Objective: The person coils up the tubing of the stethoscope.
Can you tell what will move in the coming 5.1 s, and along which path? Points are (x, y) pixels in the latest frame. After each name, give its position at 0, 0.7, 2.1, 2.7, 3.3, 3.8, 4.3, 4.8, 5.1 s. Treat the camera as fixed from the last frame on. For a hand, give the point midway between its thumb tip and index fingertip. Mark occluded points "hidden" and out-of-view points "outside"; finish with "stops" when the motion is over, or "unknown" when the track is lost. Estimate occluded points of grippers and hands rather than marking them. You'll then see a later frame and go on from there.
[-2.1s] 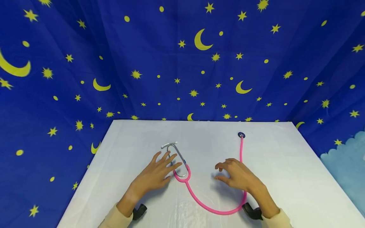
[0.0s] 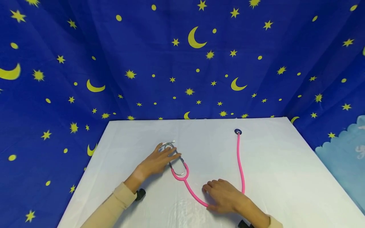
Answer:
pink stethoscope: (193, 194) (195, 191) (206, 172) (206, 166) (206, 171) (205, 175) (203, 174) (202, 184) (202, 183)
left hand: (171, 159) (164, 160) (167, 166) (169, 159) (173, 162) (179, 165) (180, 168) (185, 175) (188, 176)
right hand: (204, 201) (209, 202) (219, 176) (216, 178) (217, 189) (213, 195) (205, 190) (202, 176) (199, 169)

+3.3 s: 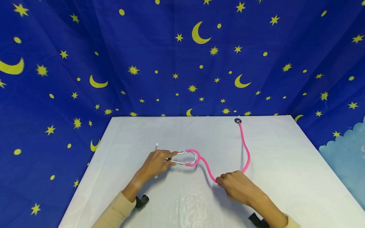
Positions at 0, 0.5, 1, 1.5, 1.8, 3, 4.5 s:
pink stethoscope: (208, 168) (208, 173) (205, 172) (204, 181) (205, 180) (209, 176) (206, 157)
left hand: (176, 159) (181, 162) (183, 165) (187, 172) (190, 174) (193, 174) (191, 158)
right hand: (220, 186) (215, 192) (207, 188) (205, 173) (202, 166) (201, 161) (194, 159)

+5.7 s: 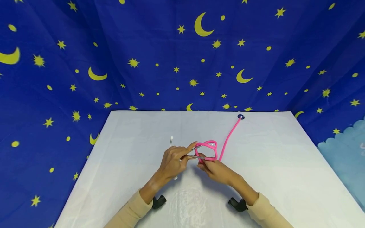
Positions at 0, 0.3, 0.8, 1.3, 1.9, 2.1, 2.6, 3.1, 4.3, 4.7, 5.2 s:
pink stethoscope: (208, 148) (208, 148) (201, 146) (200, 145) (204, 152) (204, 155) (209, 162) (210, 165) (207, 151) (205, 149) (201, 145)
left hand: (192, 148) (193, 149) (189, 145) (189, 144) (193, 150) (196, 155) (200, 163) (202, 167) (197, 152) (194, 150) (190, 146)
right hand: (196, 165) (196, 168) (202, 179) (208, 184) (211, 171) (211, 163) (211, 154) (210, 148) (206, 154) (206, 157) (205, 162)

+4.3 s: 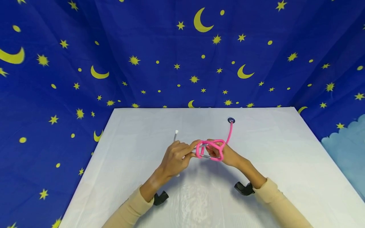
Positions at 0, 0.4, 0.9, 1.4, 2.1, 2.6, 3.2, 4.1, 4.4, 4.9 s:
pink stethoscope: (208, 147) (206, 145) (202, 141) (191, 137) (192, 141) (195, 143) (202, 154) (211, 158) (211, 158) (204, 148)
left hand: (197, 148) (195, 146) (190, 142) (180, 137) (183, 140) (186, 145) (194, 154) (195, 160) (197, 159) (191, 149)
right hand: (206, 150) (206, 153) (206, 158) (211, 176) (205, 179) (203, 168) (203, 145) (213, 136) (210, 133) (203, 138)

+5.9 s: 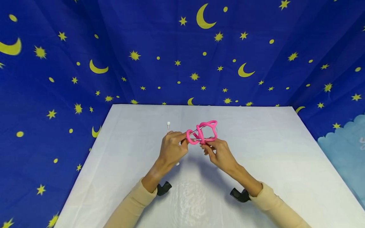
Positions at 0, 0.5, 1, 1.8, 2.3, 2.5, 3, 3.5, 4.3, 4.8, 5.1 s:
pink stethoscope: (200, 134) (202, 135) (200, 134) (203, 137) (205, 137) (204, 135) (201, 136) (195, 134) (207, 153) (210, 160) (211, 161)
left hand: (185, 137) (191, 140) (192, 138) (193, 141) (192, 139) (193, 137) (190, 140) (185, 138) (195, 154) (198, 160) (199, 160)
right hand: (200, 146) (202, 147) (198, 149) (208, 157) (207, 163) (208, 163) (210, 163) (212, 158) (212, 141) (215, 135) (217, 136)

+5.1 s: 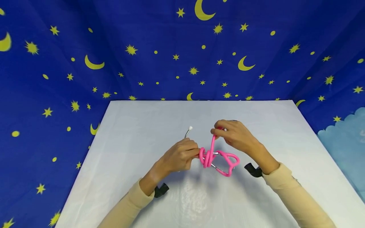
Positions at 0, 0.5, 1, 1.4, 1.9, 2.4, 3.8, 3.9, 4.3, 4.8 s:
pink stethoscope: (211, 157) (210, 152) (204, 149) (197, 134) (196, 131) (198, 135) (202, 137) (202, 137) (201, 135) (199, 132)
left hand: (199, 156) (198, 151) (192, 147) (183, 136) (182, 134) (185, 138) (191, 139) (191, 139) (189, 137) (187, 135)
right hand: (217, 132) (212, 138) unknown

